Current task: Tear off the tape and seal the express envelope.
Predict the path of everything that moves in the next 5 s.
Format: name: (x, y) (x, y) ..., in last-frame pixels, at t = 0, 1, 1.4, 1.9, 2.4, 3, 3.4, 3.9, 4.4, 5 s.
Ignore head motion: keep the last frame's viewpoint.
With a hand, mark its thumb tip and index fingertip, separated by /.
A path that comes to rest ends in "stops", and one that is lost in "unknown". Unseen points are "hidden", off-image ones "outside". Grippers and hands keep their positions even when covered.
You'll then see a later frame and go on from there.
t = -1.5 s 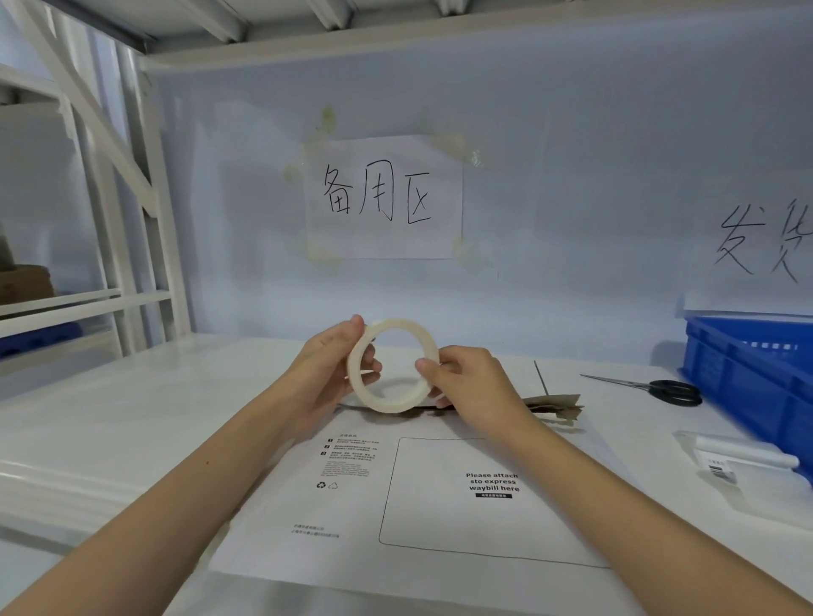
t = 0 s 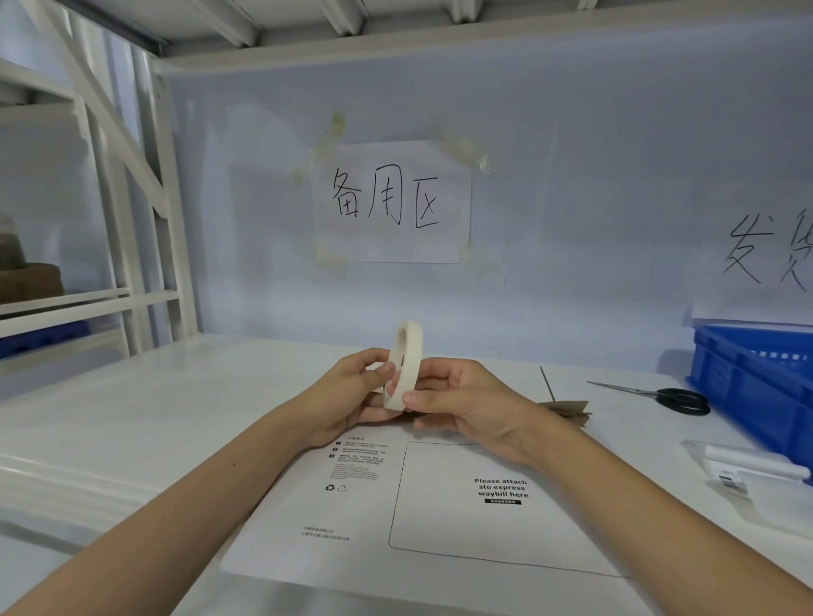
white tape roll: (404, 366) (421, 372) (420, 371) (415, 369) (412, 366) (425, 373) (423, 372) (429, 380) (420, 389) (422, 393)
left hand: (398, 366)/(409, 370) (399, 347)/(396, 380) (396, 342)/(388, 375) (387, 337)/(377, 370) (386, 338)/(397, 363) (390, 352)/(402, 347) (390, 345)/(396, 350) (401, 355)/(402, 349) (394, 377)/(395, 408) (392, 391)/(413, 406)
right hand: (401, 399)/(390, 380) (403, 382)/(429, 346) (406, 377)/(416, 384) (411, 374)/(424, 402) (437, 383)/(419, 395) (456, 363)/(442, 366) (456, 362)/(444, 357) (438, 350)/(432, 354) (431, 357)/(426, 348) (429, 356)/(426, 352)

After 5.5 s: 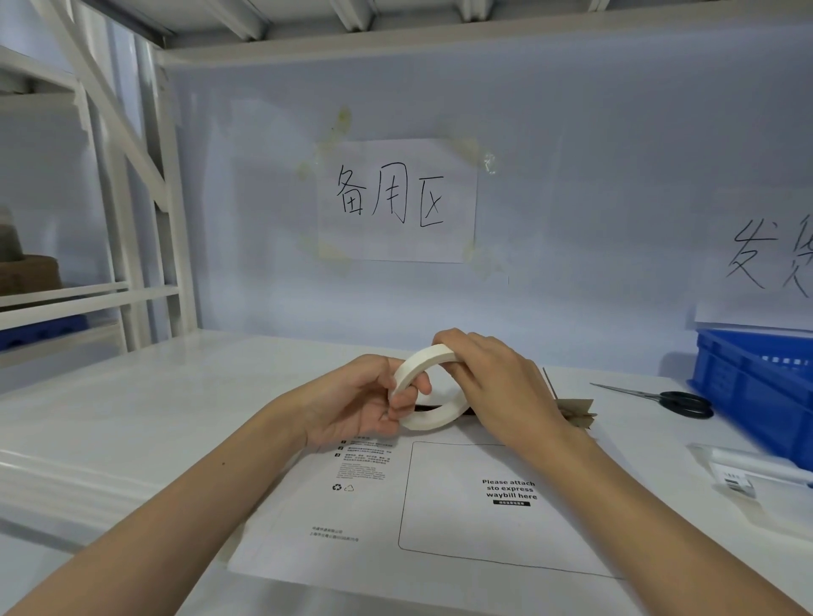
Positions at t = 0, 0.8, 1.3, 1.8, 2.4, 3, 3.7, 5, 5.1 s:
left hand: (402, 390)/(428, 394) (400, 401)/(419, 401) (391, 409)/(423, 398) (394, 409)/(424, 400) (401, 397)/(421, 399) (398, 398)/(419, 399) (401, 399)/(424, 402) stops

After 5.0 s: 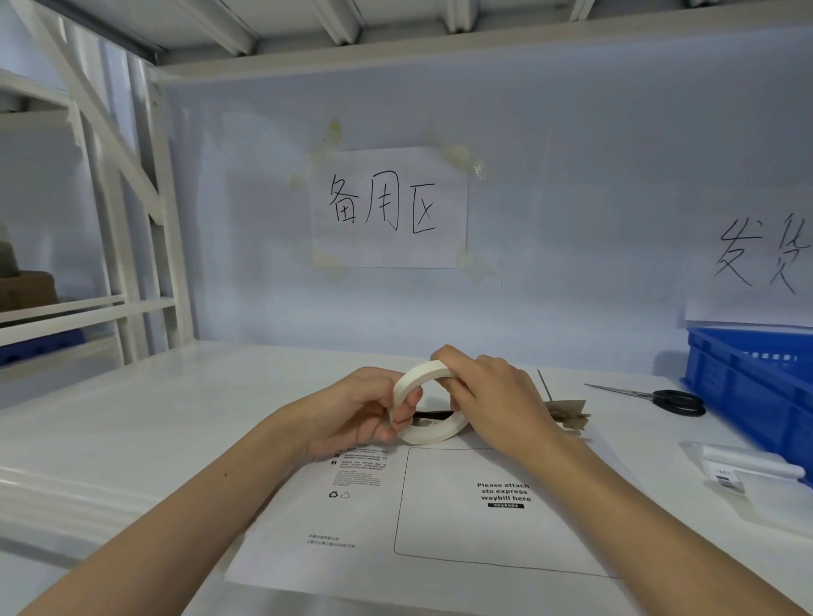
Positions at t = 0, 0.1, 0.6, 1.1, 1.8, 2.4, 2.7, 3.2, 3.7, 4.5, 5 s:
white tape roll: (431, 403) (430, 403) (430, 401) (431, 398) (432, 396) (431, 400) (431, 401) (433, 405) (438, 404) (451, 405) (452, 407)
left hand: (397, 412)/(416, 409) (397, 410)/(417, 407) (397, 403)/(422, 405) (403, 389)/(431, 394) (401, 390)/(431, 392) (398, 411)/(426, 402) (397, 407)/(426, 401) (394, 412)/(425, 408) (396, 406)/(442, 386) (408, 367)/(419, 366) (408, 365)/(417, 373)
right hand: (438, 370)/(436, 369) (440, 370)/(435, 369) (441, 368)/(437, 369) (445, 366)/(443, 371) (448, 365)/(444, 368) (446, 370)/(438, 369) (440, 369)/(440, 374) (424, 371)/(463, 387) (435, 354)/(468, 385) (453, 345)/(473, 392) (446, 358)/(458, 409)

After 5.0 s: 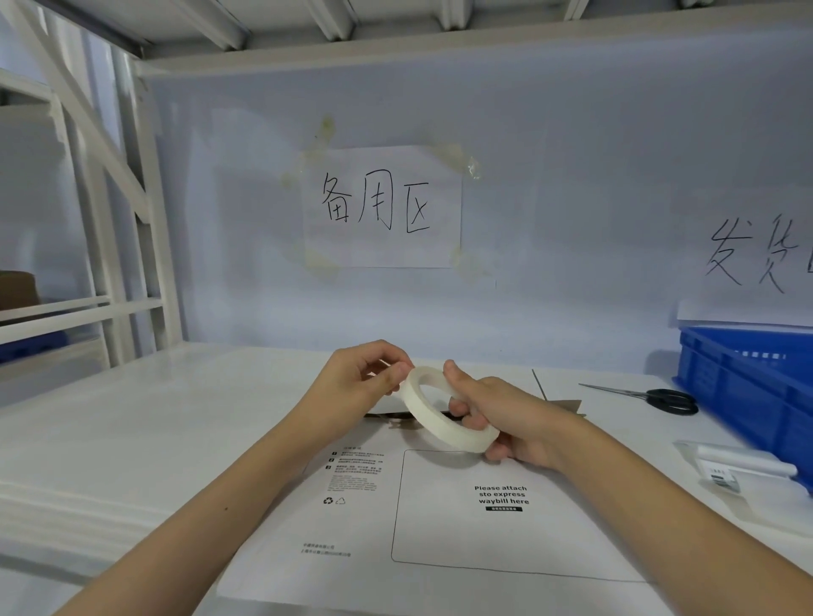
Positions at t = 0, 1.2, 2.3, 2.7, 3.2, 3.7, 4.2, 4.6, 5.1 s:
white tape roll: (448, 409) (397, 413) (434, 384) (435, 386) (428, 386) (427, 385) (429, 384) stops
left hand: (404, 367)/(413, 375) (369, 344)/(372, 364) (352, 384)/(346, 401) (348, 395)/(340, 415) (346, 401)/(337, 419) (343, 392)/(327, 397) (345, 377)/(346, 403) (360, 381)/(364, 388) (392, 405)/(395, 407)
right hand: (442, 360)/(454, 411) (443, 449)/(408, 415) (446, 379)/(446, 405) (445, 386)/(444, 397) (448, 381)/(427, 372) (447, 378)/(425, 368) (448, 378)/(427, 369) (450, 376)/(428, 367) (454, 368)/(430, 360)

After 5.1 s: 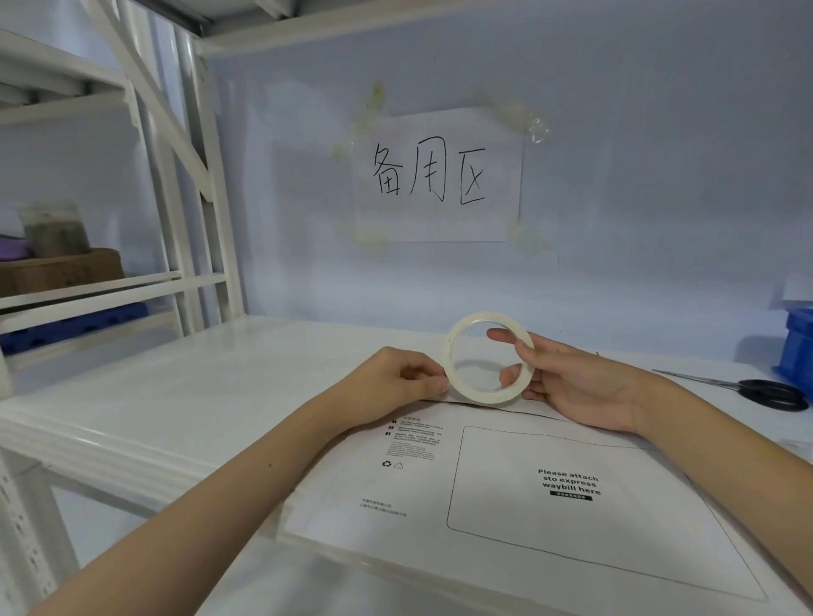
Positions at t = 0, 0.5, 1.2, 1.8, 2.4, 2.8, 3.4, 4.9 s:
left hand: (445, 383)/(448, 385) (435, 373)/(433, 369) (447, 370)/(453, 375) (434, 362)/(441, 365) (436, 380)/(437, 368) (419, 375)/(428, 378) (409, 374)/(410, 370) (401, 366)/(405, 367)
right hand: (511, 346)/(485, 337) (516, 343)/(489, 336) (518, 341)/(492, 334) (518, 342)/(490, 334) (518, 347)/(491, 342) (526, 343)/(504, 347) (519, 355)/(491, 346) (509, 372)/(497, 369)

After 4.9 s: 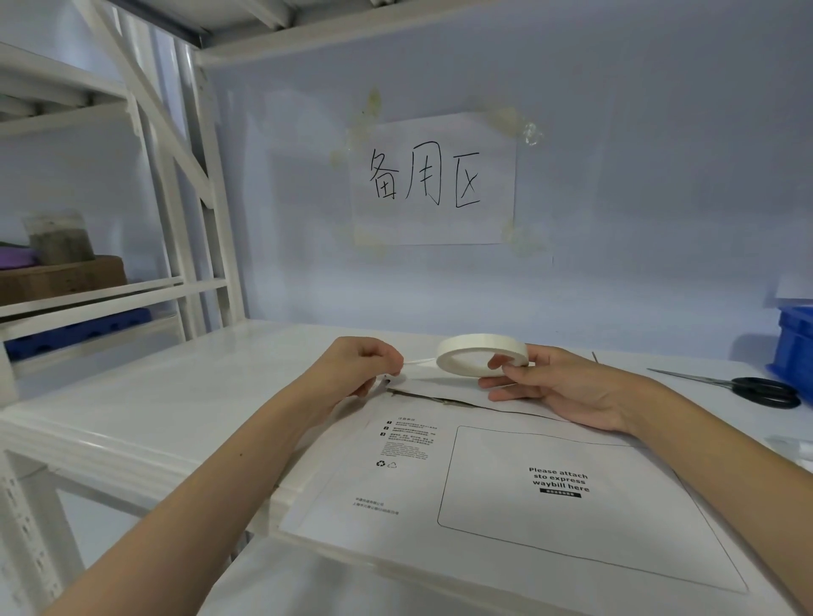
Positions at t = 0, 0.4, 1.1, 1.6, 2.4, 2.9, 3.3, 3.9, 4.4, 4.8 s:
white tape roll: (481, 356) (482, 356) (482, 353) (479, 346) (473, 369) (470, 367) (476, 360) (477, 362) stops
left hand: (396, 367)/(400, 369) (396, 360)/(399, 361) (400, 364)/(405, 358) (389, 350)/(395, 353) (395, 392)/(392, 397) (392, 389)/(388, 395) (388, 387)/(388, 396) (388, 383)/(388, 391) (388, 390)/(386, 395) (385, 390)/(381, 396)
right hand: (503, 372)/(490, 370) (501, 371)/(490, 371) (498, 366)/(490, 373) (500, 359)/(487, 370) (497, 362)/(472, 364) (492, 339)/(467, 353) (504, 331)/(507, 368) (488, 360)/(494, 372) (493, 385)/(506, 370) (494, 385)/(505, 371)

